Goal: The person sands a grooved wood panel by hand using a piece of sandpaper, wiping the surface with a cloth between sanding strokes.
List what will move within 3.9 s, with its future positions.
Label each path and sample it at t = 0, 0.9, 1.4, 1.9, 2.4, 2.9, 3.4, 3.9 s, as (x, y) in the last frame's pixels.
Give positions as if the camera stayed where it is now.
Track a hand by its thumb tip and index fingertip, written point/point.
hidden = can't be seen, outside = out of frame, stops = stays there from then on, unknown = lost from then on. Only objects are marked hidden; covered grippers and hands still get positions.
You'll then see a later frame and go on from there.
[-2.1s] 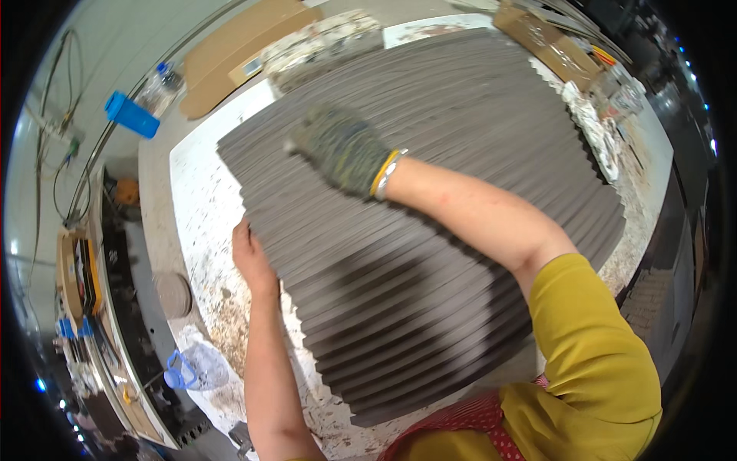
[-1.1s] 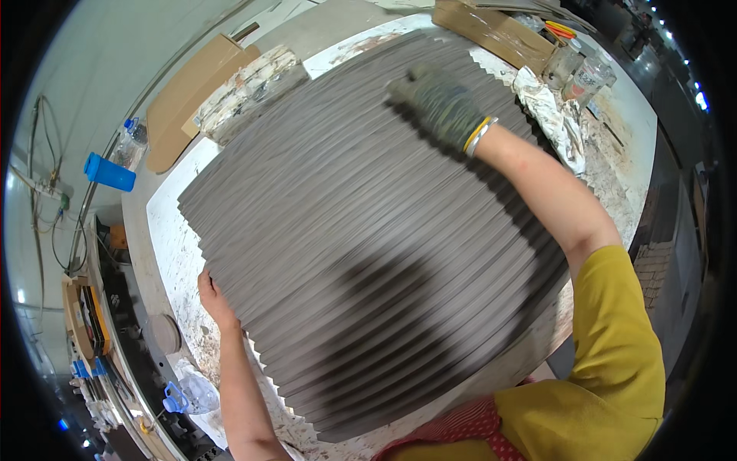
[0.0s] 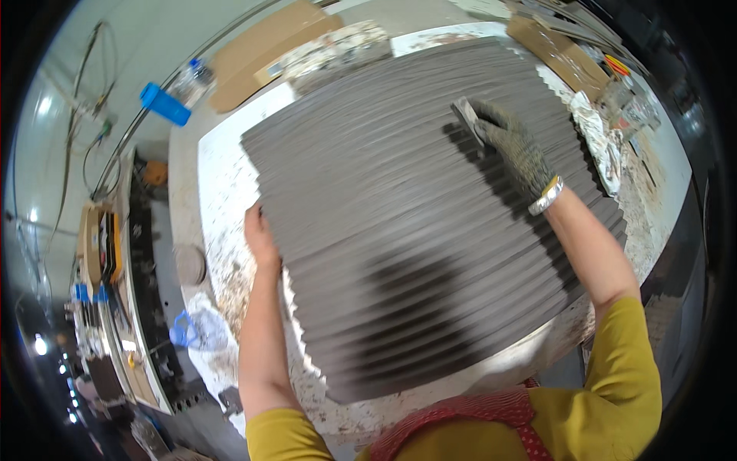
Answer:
small gray sanding block: (469, 120) (217, 365) (229, 364) stops
stained white cloth: (598, 141) (598, 141) (598, 141) (583, 137) (588, 100) (526, 154) (564, 216) (572, 96)
left hand: (261, 217)/(261, 203) (354, 420)/(355, 415) (352, 395)/(357, 389) (407, 357)/(407, 351) (293, 283)/(284, 270) (260, 214)/(256, 212) (567, 253)/(557, 201) (371, 185)/(352, 162)
right hand: (474, 120)/(466, 107) (223, 368)/(223, 353) (400, 307)/(393, 286) (589, 155)/(596, 137) (632, 107)/(626, 85) (572, 172)/(577, 154) (603, 234)/(602, 215) (580, 105)/(575, 86)

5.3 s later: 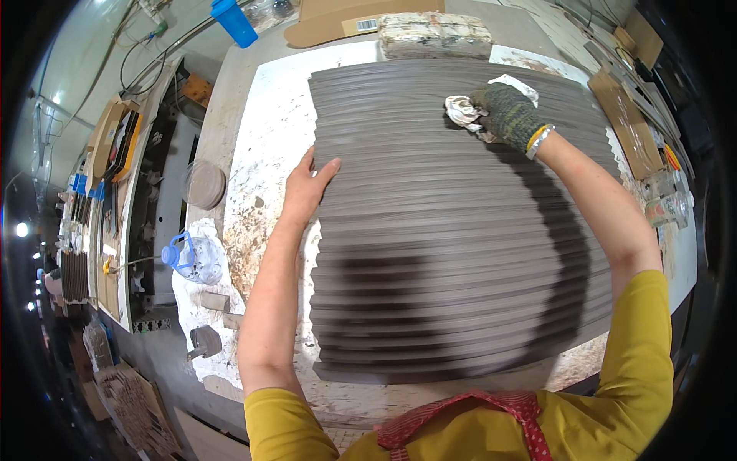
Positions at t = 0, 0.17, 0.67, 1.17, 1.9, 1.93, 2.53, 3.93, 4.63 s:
stained white cloth: (481, 106) (435, 107) (318, 112) (570, 94) (463, 116) (442, 116) (478, 98) (346, 119) (354, 101)
left hand: (335, 162)/(315, 150) (343, 160)/(317, 149) (344, 163)/(330, 155) (336, 162)/(318, 148) (339, 153)/(315, 140) stops
right hand: (483, 129)/(480, 109) (442, 127)/(437, 107) (312, 125)/(313, 116) (571, 91)/(576, 80) (474, 127)/(475, 108) (455, 127)/(455, 109) (481, 101)/(482, 81) (366, 137)/(366, 120) (347, 113)/(348, 108)

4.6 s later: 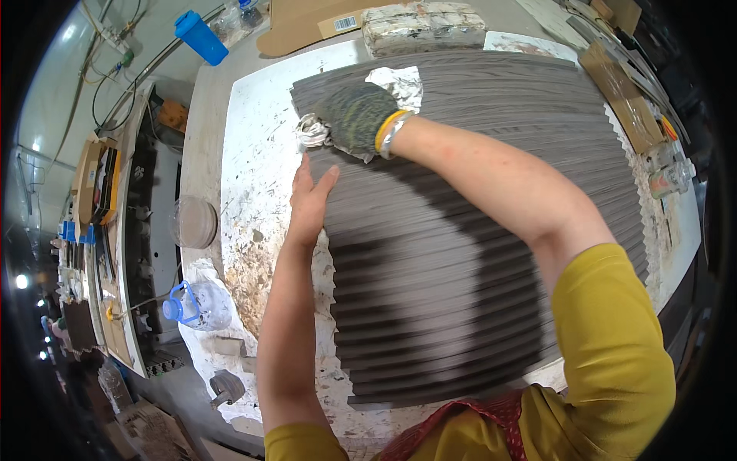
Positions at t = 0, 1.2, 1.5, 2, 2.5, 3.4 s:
stained white cloth: (351, 113) (440, 101) (534, 112) (471, 102) (547, 106) (474, 98)
left hand: (332, 167)/(308, 157) (333, 167)/(302, 149) (329, 168)/(295, 153) (320, 168)/(294, 156) (311, 169)/(285, 159) (325, 167)/(299, 154)
right hand: (339, 124)/(338, 118) (429, 117)/(425, 111) (532, 120)/(526, 103) (445, 117)/(446, 113) (535, 114)/(532, 112) (457, 114)/(454, 115)

